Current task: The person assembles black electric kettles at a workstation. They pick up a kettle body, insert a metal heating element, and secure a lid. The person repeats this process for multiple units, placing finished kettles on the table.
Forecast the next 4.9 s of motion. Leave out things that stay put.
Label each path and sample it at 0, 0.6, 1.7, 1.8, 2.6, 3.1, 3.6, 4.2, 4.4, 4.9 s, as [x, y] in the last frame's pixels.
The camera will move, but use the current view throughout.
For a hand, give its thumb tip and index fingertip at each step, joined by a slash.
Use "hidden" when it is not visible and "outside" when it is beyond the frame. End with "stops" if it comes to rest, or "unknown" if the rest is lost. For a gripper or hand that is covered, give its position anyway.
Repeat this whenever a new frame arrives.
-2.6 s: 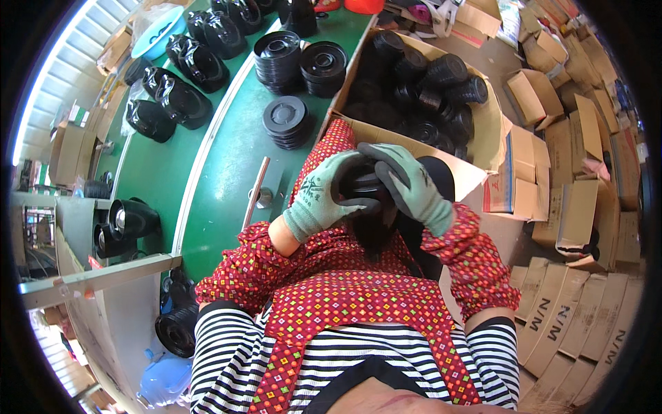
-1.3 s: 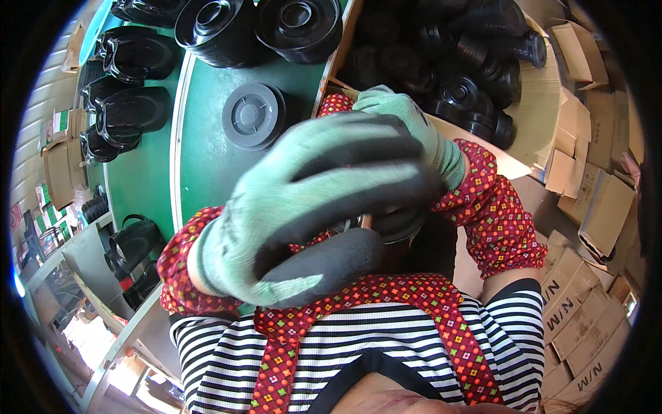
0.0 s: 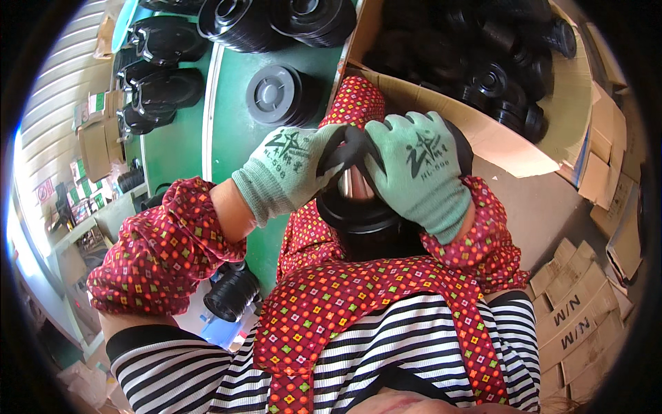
black kettle: [364, 223] [364, 223] [240, 158] [202, 165] [172, 117] stops
black kettle: hidden hidden outside outside outside outside [196, 202] [319, 272] [336, 261] [361, 251]
metal T-handle wrench: [355, 171] [373, 154] [285, 170] stops
left hand: [339, 166]/[346, 132] [348, 152]/[372, 119] [251, 224]/[240, 203] [216, 202]/[217, 188] [184, 152]/[184, 151] [204, 117]/[205, 92] [333, 150]/[286, 54] [328, 213]/[324, 175] [358, 241]/[377, 244] [323, 161]/[327, 146]
right hand: [357, 156]/[373, 137] [384, 157]/[390, 121] [296, 86]/[271, 88] [285, 125]/[276, 95] outside outside [377, 219]/outside [399, 265]/[395, 171] [453, 161]/[435, 102] [447, 148]/[382, 147]

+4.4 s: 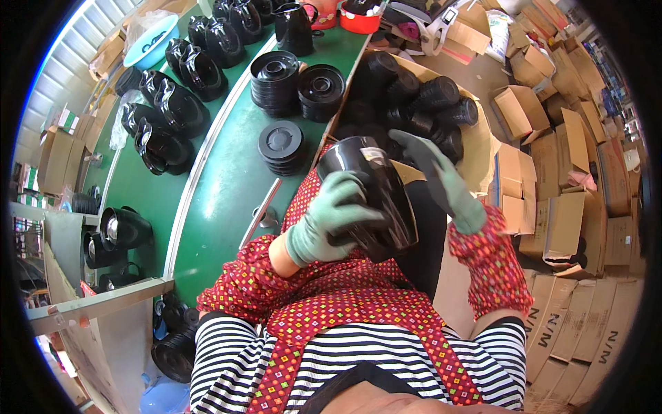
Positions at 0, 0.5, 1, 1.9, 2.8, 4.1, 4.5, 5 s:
black kettle: [370, 197] [376, 207] [372, 224] [405, 210] [372, 207] stops
metal T-handle wrench: [262, 213] [262, 213] [262, 213] [252, 224] [332, 165] [360, 187] [363, 178] [354, 186]
round black kettle base cap: [346, 147] hidden hidden [421, 154] [371, 184] stops
left hand: [353, 238]/[378, 218] [333, 170]/[336, 161] [355, 189]/[355, 170] [294, 236]/[287, 192] [321, 178]/[327, 139] [398, 225]/[399, 213] [368, 134]/[382, 167] [353, 199]/[342, 172]
right hand: [412, 157]/[398, 133] [404, 163]/[364, 170] [391, 227]/[403, 191] [436, 174]/[436, 154] [350, 148]/[333, 128] [350, 194]/[345, 178] [373, 201]/[367, 179] [350, 204]/[354, 180]

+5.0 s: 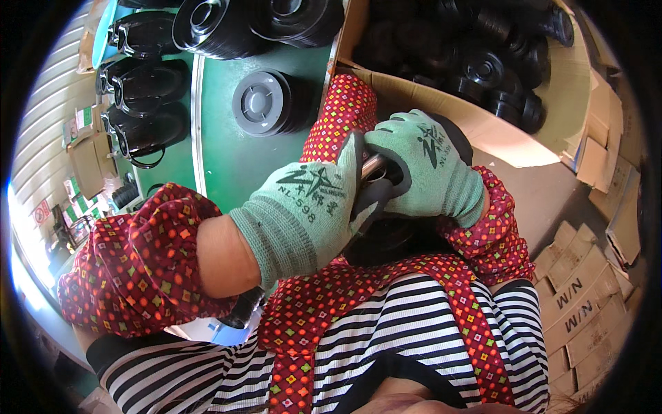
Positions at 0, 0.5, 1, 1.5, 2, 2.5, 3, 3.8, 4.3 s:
black kettle: [383, 240] [383, 240] [383, 240] [383, 240] [377, 234] [379, 227] [449, 197] [308, 252] [211, 223]
metal T-handle wrench: [369, 168] [386, 159] [340, 124] [260, 186] [254, 202] stops
round black kettle base cap: [381, 228] [381, 228] [381, 228] [381, 228] [382, 182] [387, 167] [527, 208] [325, 310] [234, 171]
left hand: [359, 203]/[351, 143] [354, 173]/[373, 149] [302, 157]/[313, 107] [257, 200]/[246, 184] [278, 149]/[247, 114] [327, 169]/[316, 104] [361, 222]/[359, 166] [318, 212]/[329, 176] [215, 213]/[201, 194]
right hand: [359, 202]/[371, 155] [368, 198]/[409, 168] [387, 139]/[377, 76] [486, 159]/[459, 128] [429, 182]/[410, 138] [366, 204]/[358, 150] [525, 186]/[519, 149] [319, 336]/[266, 349] [187, 207]/[209, 160]

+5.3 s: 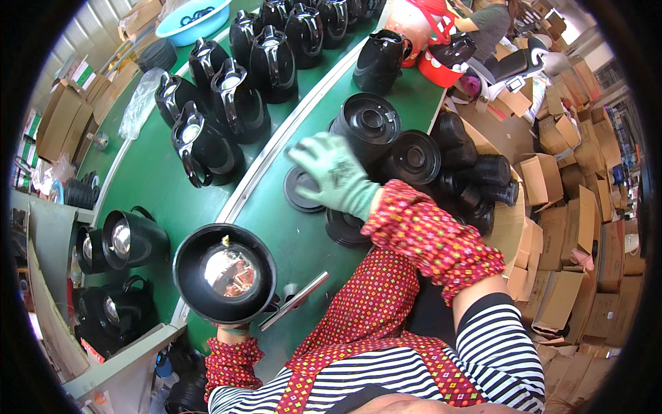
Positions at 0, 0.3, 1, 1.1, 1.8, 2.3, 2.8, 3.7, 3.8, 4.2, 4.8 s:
black kettle: [225, 274] [226, 266] [325, 234] [355, 235] [448, 286] [410, 307] [421, 327] [455, 347] [461, 354] [456, 354] [460, 344]
round black kettle base cap: [370, 119] [370, 118] [413, 281] [430, 301] [489, 334] [501, 333] [488, 339] [493, 333] [496, 341] [494, 342] [495, 332]
left hand: [212, 273]/[230, 251] [222, 264]/[237, 241] [366, 278]/[369, 239] [384, 284]/[385, 247] [418, 300]/[426, 280] [385, 296]/[399, 286] [375, 306]/[390, 296] [403, 352]/[432, 329] [418, 357]/[433, 319] [401, 352]/[424, 327] [400, 324]/[401, 289]
right hand: [297, 184]/[293, 149] [389, 126]/[396, 122] [455, 263]/[429, 255] [466, 289]/[444, 276] [480, 338]/[488, 320] [505, 341]/[517, 307] [487, 365]/[497, 307] [504, 309]/[466, 296] [515, 309]/[479, 316] [503, 337]/[474, 303] [499, 338]/[501, 292]

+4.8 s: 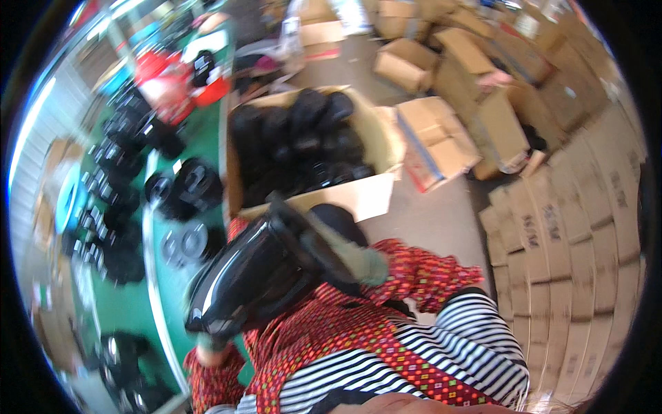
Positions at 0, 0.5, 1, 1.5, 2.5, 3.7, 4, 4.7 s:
black kettle: [253, 277] [272, 296] [262, 273] [231, 280] [254, 288] [276, 275] [273, 261] [273, 261]
metal T-handle wrench: [209, 324] [209, 324] [209, 324] [209, 324] [209, 324] [208, 272] [244, 226] [261, 227]
round black kettle base cap: [305, 240] [296, 278] [313, 247] hidden hidden [265, 254] [252, 233] [252, 233]
left hand: [228, 292]/[219, 267] [278, 276]/[282, 254] [230, 279]/[224, 255] [244, 309]/[193, 258] [273, 311]/[260, 282] [213, 307]/[200, 281] [233, 249]/[224, 213] [330, 243]/[325, 210]
right hand: [299, 244]/[273, 206] [329, 321]/[271, 268] [302, 227]/[277, 224] [270, 292]/[241, 237] [280, 299]/[257, 285] [282, 249]/[269, 242] [246, 219]/[233, 207] [261, 241]/[238, 232]

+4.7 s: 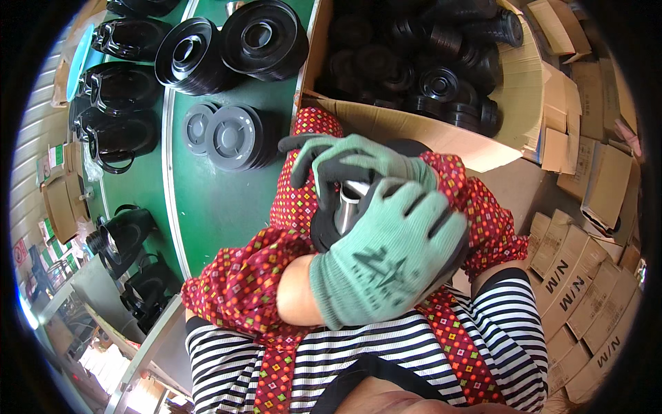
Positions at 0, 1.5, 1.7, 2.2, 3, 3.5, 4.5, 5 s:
black kettle: [329, 230] [329, 230] [329, 230] [335, 229] [110, 162] [108, 155] stops
metal T-handle wrench: [352, 197] [357, 185] [300, 133] [241, 231] [189, 283] stops
round black kettle base cap: [329, 217] [329, 217] [329, 217] [344, 173] hidden hidden hidden hidden
black kettle: [124, 234] [124, 234] [124, 234] [124, 234] [124, 234] [124, 234] [222, 228] [263, 254]
left hand: [435, 266]/[456, 219] [334, 186]/[330, 163] [271, 164]/[266, 147] [258, 244]/[219, 224] [113, 164]/[121, 164] [128, 177]/[103, 194] [238, 281]/[210, 273] [265, 256]/[235, 207]
right hand: [341, 206]/[307, 183] [358, 218]/[374, 153] [383, 224]/[376, 167] [388, 177]/[385, 135] [273, 164]/[267, 167] [283, 157]/[279, 162] [222, 235]/[222, 200] [285, 259]/[271, 230]

